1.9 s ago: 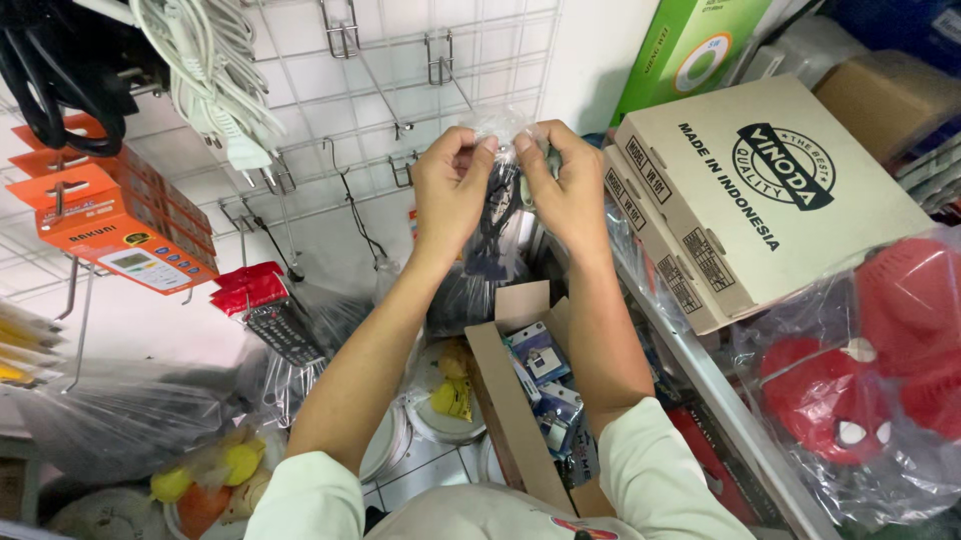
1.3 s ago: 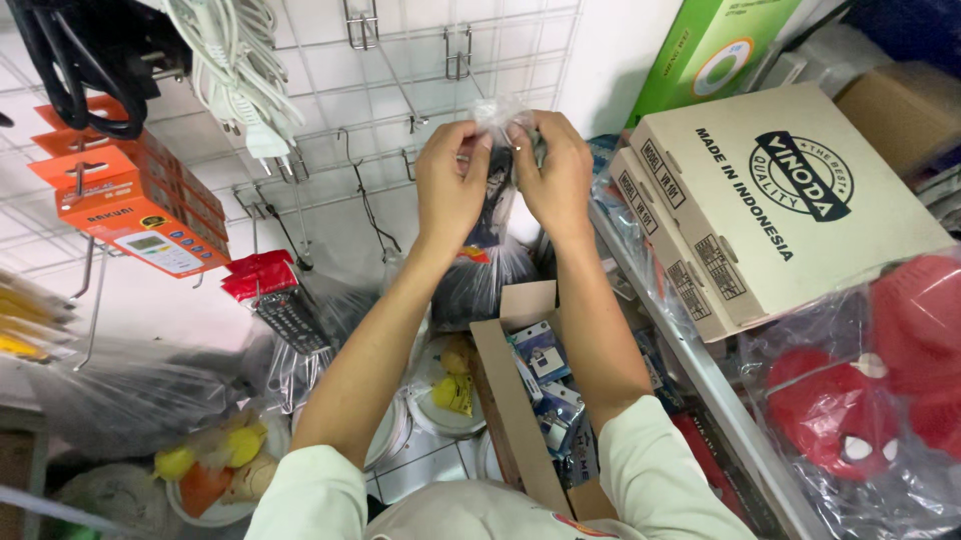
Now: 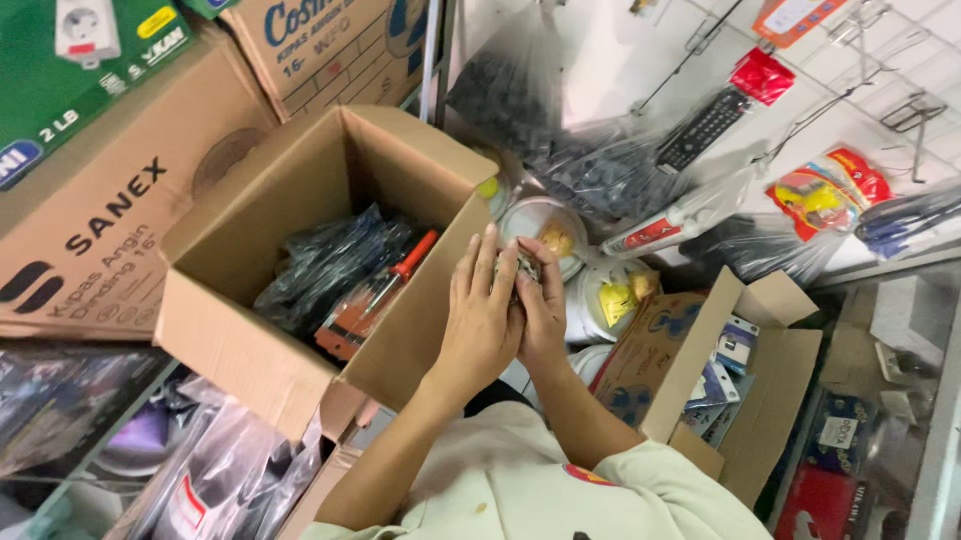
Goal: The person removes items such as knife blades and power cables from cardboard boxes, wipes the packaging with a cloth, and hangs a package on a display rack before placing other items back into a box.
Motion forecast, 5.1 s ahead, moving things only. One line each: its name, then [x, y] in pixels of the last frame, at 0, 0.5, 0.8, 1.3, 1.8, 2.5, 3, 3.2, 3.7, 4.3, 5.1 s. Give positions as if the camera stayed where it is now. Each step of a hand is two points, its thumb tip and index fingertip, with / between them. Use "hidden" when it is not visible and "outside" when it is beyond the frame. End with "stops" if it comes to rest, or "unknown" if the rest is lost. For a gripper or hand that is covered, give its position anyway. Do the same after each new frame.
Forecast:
crumpled grey-green cloth: [524, 268] [393, 252] [360, 237] [373, 222] [375, 220] [410, 258] [359, 243] [362, 248] [370, 267] [360, 256] [407, 263]
black cable with blue plugs in clear bag: hidden hidden hidden [296, 266] [282, 276] [223, 207] [300, 211] [289, 241] [290, 280] [303, 303] [318, 264]
left hand: [515, 297]/[512, 239] [298, 311]/[275, 257] [320, 276]/[318, 252] [353, 274]/[361, 261] [350, 289]/[355, 265] [141, 213]/[110, 179] [208, 271]/[185, 237] [236, 261]/[195, 209] [271, 231]/[271, 231] [315, 257]/[309, 233] [347, 265]/[331, 243]
right hand: [524, 276]/[524, 245] [399, 246]/[396, 227] [358, 223]/[349, 205] [372, 208]/[363, 194] [372, 204]/[365, 191] [430, 209]/[409, 233] [364, 197]/[363, 186] [325, 235]/[324, 219] [341, 244]/[344, 220] [320, 233]/[332, 233] [357, 234]/[380, 237]

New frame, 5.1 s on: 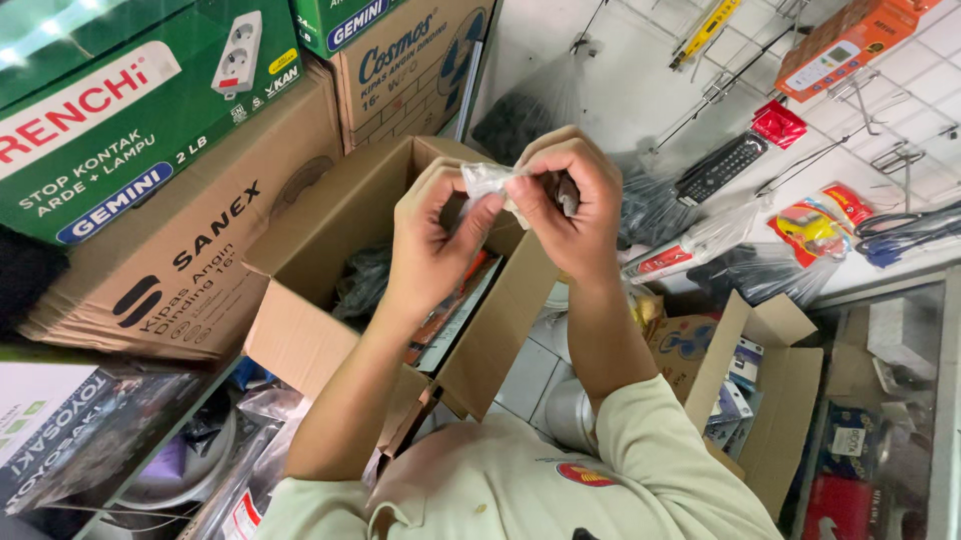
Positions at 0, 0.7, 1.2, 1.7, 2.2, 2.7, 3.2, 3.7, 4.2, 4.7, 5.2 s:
crumpled grey-green cloth: [556, 195] [532, 203] [493, 240] [526, 213] [514, 222] [532, 213] [533, 212] [541, 187] [538, 198] [538, 223] [495, 255]
black cable with blue plugs in clear bag: [478, 198] [466, 185] [446, 198] [467, 220] [464, 198] [464, 231] [473, 208] [477, 203] [473, 214] [473, 223] [469, 199]
left hand: [504, 198]/[489, 180] [463, 173]/[436, 139] [442, 189]/[448, 172] [456, 187]/[475, 185] [448, 181]/[444, 180] [476, 203]/[469, 197] [479, 202]/[463, 197] [478, 206]/[491, 194] [459, 199]/[484, 202] [462, 204]/[478, 211] [474, 222]/[487, 204]
right hand: [514, 170]/[532, 173] [498, 177]/[514, 180] [463, 204]/[474, 203] [472, 190]/[476, 175] [474, 193]/[486, 187] [493, 187]/[500, 181] [486, 198]/[491, 179] [506, 165]/[523, 166] [510, 208]/[517, 171] [504, 214]/[506, 202] [458, 233]/[457, 225]

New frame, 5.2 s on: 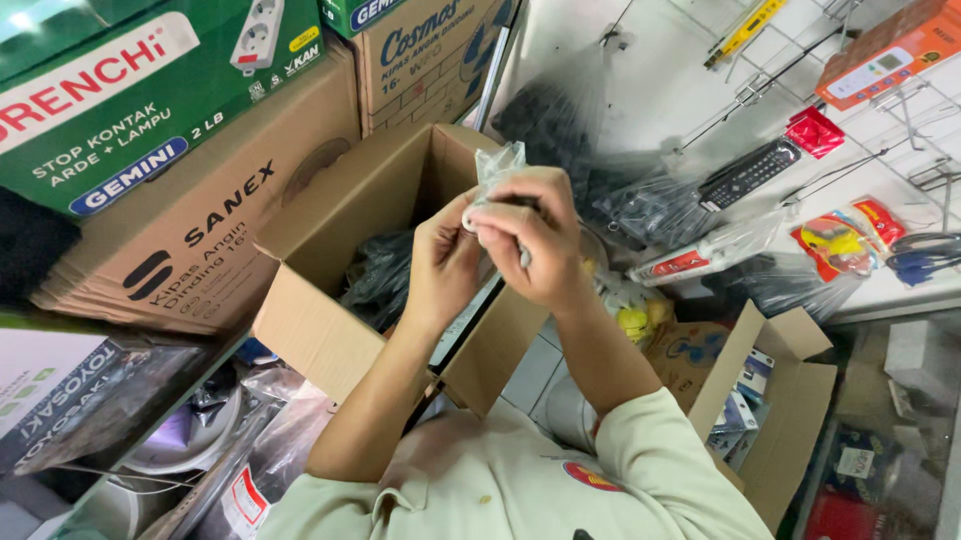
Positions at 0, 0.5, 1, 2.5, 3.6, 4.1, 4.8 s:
crumpled grey-green cloth: [521, 247] [523, 215] [534, 188] [476, 220] [485, 196] [560, 210] [615, 188]
black cable with blue plugs in clear bag: [495, 187] [487, 218] [498, 221] [458, 139] [472, 95] [511, 145] [488, 178]
left hand: [497, 212]/[511, 194] [491, 215]/[502, 198] [485, 218]/[499, 196] [422, 127]/[446, 108] [391, 46]/[414, 56] [475, 69]/[505, 78] [461, 114]/[513, 105]
right hand: [483, 223]/[484, 215] [485, 186]/[483, 183] [497, 166]/[500, 163] [467, 228]/[471, 207] [472, 218]/[472, 208] [540, 205]/[555, 170] [604, 196]/[634, 166]

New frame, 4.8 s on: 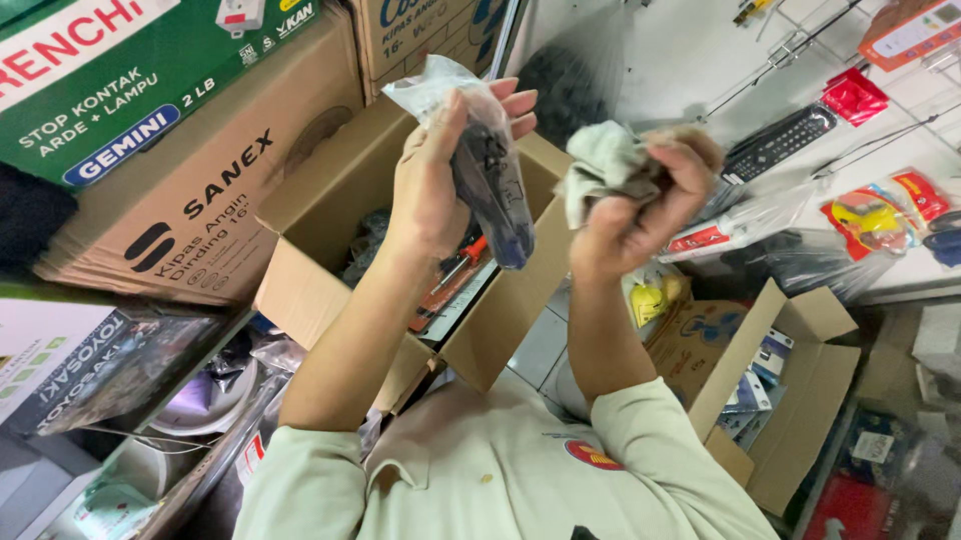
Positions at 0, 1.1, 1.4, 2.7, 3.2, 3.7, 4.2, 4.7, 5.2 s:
crumpled grey-green cloth: [607, 170] [692, 235] [603, 235] outside outside outside outside outside outside
black cable with blue plugs in clear bag: [480, 162] [485, 130] [567, 133] outside outside outside outside outside outside
left hand: [449, 96]/[506, 85] [386, 22]/[455, 36] [546, 60]/[595, 101] outside outside outside outside outside outside
right hand: [595, 178]/[628, 146] [694, 245]/[717, 221] [589, 244]/[615, 217] outside outside outside outside outside outside

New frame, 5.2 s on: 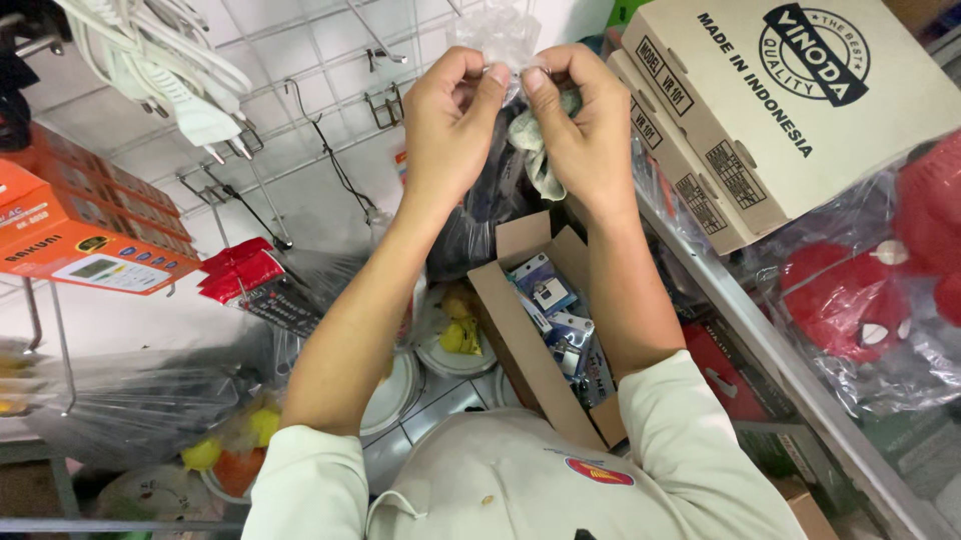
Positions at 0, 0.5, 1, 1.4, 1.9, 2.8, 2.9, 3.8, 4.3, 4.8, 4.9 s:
crumpled grey-green cloth: [538, 147] [537, 135] [532, 179] [334, 423] outside outside outside outside outside outside outside
black cable with blue plugs in clear bag: [499, 127] [507, 138] [409, 155] outside stops
left hand: [503, 68]/[495, 77] [504, 64]/[488, 75] [459, 209]/[440, 181] [333, 429]/[297, 377] outside outside outside outside outside outside outside
right hand: [529, 73]/[534, 72] [530, 69]/[534, 64] [547, 116]/[552, 106] [373, 438]/[340, 377] outside outside outside outside outside outside outside

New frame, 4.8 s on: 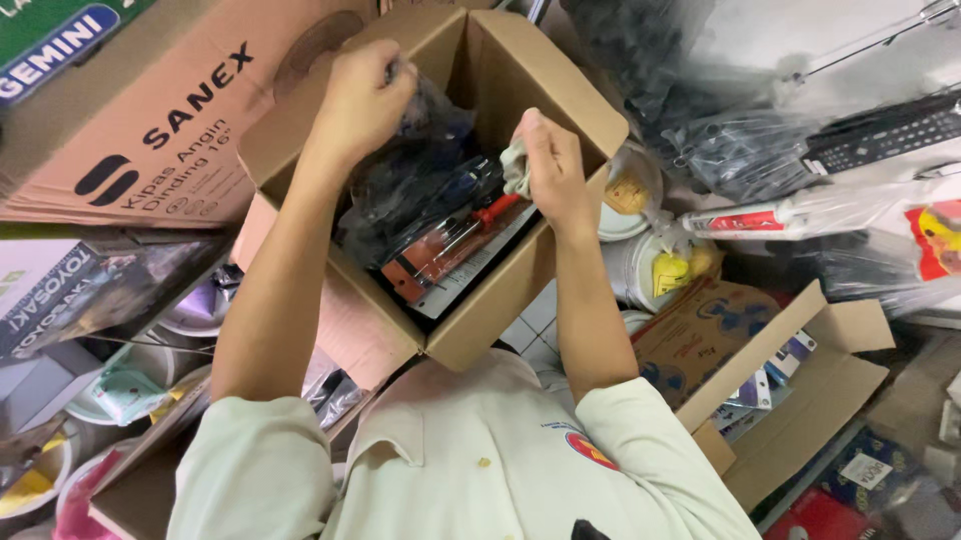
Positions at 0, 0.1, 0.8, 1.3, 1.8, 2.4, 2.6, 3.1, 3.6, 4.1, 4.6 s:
crumpled grey-green cloth: [515, 165] [510, 168] [540, 201] [597, 260] [685, 285] [876, 264] [904, 275] [890, 268] [875, 260] [858, 252] [799, 177]
black cable with blue plugs in clear bag: [420, 117] [432, 94] [533, 150] [579, 188] [605, 94] [719, 141] [758, 190] [733, 223] [704, 222] [691, 201] [666, 208]
left hand: [408, 68]/[401, 70] [387, 53]/[386, 65] [459, 164]/[472, 104] [590, 168]/[623, 134] [557, 14]/outside [685, 121]/[712, 113] [749, 174]/[777, 150] [827, 250]/[848, 224] [811, 259]/[833, 216] [774, 191]/[812, 173] [746, 157]/[792, 135]
right hand: [532, 116]/[515, 154] [525, 117]/[508, 153] [504, 195]/[503, 168] [563, 265]/[574, 226] [689, 307]/[698, 234] outside/[948, 245] [941, 226]/[946, 231] [915, 251]/[935, 254] [883, 245]/[893, 250] [844, 282]/[880, 264] [772, 231]/[796, 205]

